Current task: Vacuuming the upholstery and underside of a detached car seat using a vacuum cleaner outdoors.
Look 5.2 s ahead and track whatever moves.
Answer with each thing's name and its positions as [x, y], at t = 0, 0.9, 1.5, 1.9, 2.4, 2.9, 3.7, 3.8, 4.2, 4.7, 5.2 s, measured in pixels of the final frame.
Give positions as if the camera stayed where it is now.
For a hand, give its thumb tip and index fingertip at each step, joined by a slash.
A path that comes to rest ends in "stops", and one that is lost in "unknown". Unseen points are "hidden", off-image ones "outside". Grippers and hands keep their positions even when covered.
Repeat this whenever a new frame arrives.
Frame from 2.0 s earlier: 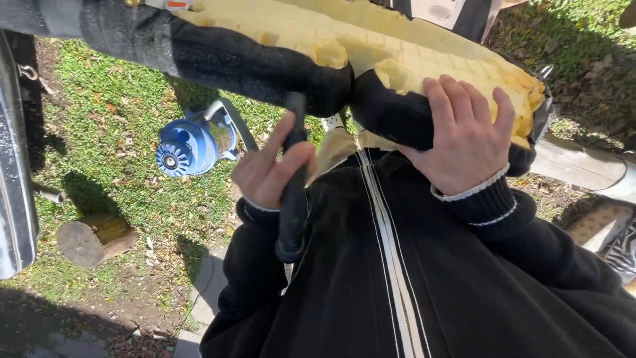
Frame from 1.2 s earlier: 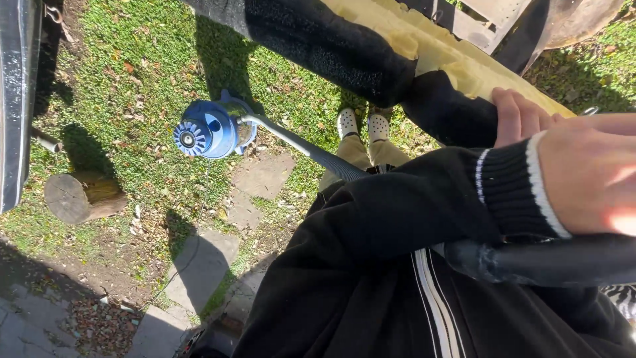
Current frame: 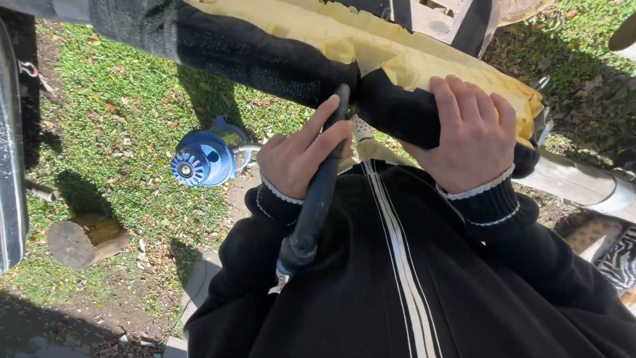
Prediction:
black car seat cushion with yellow foam underside: [298, 50] [290, 40] [299, 33] [299, 49] [292, 50] [291, 54] [263, 47] [253, 49] [248, 43] [249, 29] [263, 26]
vacuum hose with black nozzle: [320, 184] [298, 169] [337, 149] [330, 168] [315, 213] [263, 165] [233, 161] [298, 178] [316, 181] [295, 178] [216, 159]
left hand: [339, 135]/[337, 125] [311, 122]/[311, 113] [346, 95]/[357, 90] [342, 122]/[354, 114] [337, 170]/[342, 163] [286, 114]/[282, 114] [259, 113]/[237, 105] [308, 129]/[298, 124] [322, 132]/[318, 126] [316, 121]/[309, 113] [251, 103]/[232, 81]
right hand: [401, 126]/[435, 77] [393, 120]/[429, 70] [397, 119]/[432, 70] [396, 123]/[429, 80] [396, 111]/[428, 71] [396, 116]/[429, 74] [404, 128]/[436, 80] [402, 131]/[435, 82] [400, 127]/[435, 84] [404, 123]/[440, 76] [405, 120]/[437, 76]

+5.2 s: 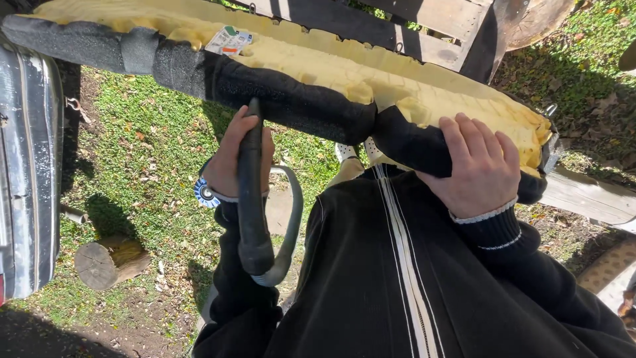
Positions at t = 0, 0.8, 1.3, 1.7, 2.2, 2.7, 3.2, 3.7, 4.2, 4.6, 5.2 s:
black car seat cushion with yellow foam underside: [293, 78] [303, 76] [304, 84] [308, 86] [299, 84] [300, 95] [297, 100] [314, 93] [343, 94] [340, 88] [354, 86]
vacuum hose with black nozzle: [250, 189] [210, 161] [247, 177] [255, 180] [323, 210] [276, 205] [209, 185] [220, 189] [221, 179] [243, 183] [231, 162]
left hand: [281, 140]/[268, 124] [242, 105]/[223, 91] [274, 126]/[257, 112] [280, 122]/[264, 107] [330, 152]/[321, 140] [298, 157]/[284, 146] [204, 136]/[205, 127] [224, 144]/[200, 147] [224, 134]/[207, 137] [259, 140]/[234, 144] [233, 116]/[217, 122]
right hand: [417, 155]/[444, 118] [421, 158]/[450, 123] [420, 163]/[449, 128] [420, 162]/[449, 128] [419, 162]/[443, 128] [416, 162]/[441, 125] [418, 154]/[449, 118] [427, 152]/[452, 112] [456, 147]/[474, 96] [460, 141]/[479, 88] [471, 142]/[490, 87]

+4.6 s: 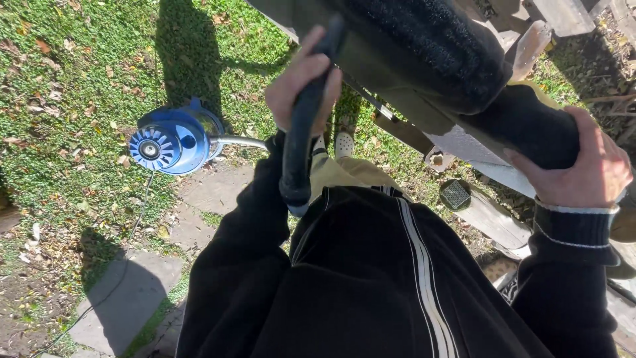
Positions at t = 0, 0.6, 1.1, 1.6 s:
black car seat cushion with yellow foam underside: [417, 55] [432, 60] [426, 56] [459, 45]
vacuum hose with black nozzle: [302, 114] [298, 81] [336, 82] [457, 177]
left hand: [343, 71]/[325, 61] [335, 22]/[312, 19] [369, 37]/[357, 16] [492, 154]/[502, 150]
right hand: [514, 155]/[569, 115] [521, 160]/[578, 118] [527, 151]/[581, 122] [531, 165]/[596, 125]

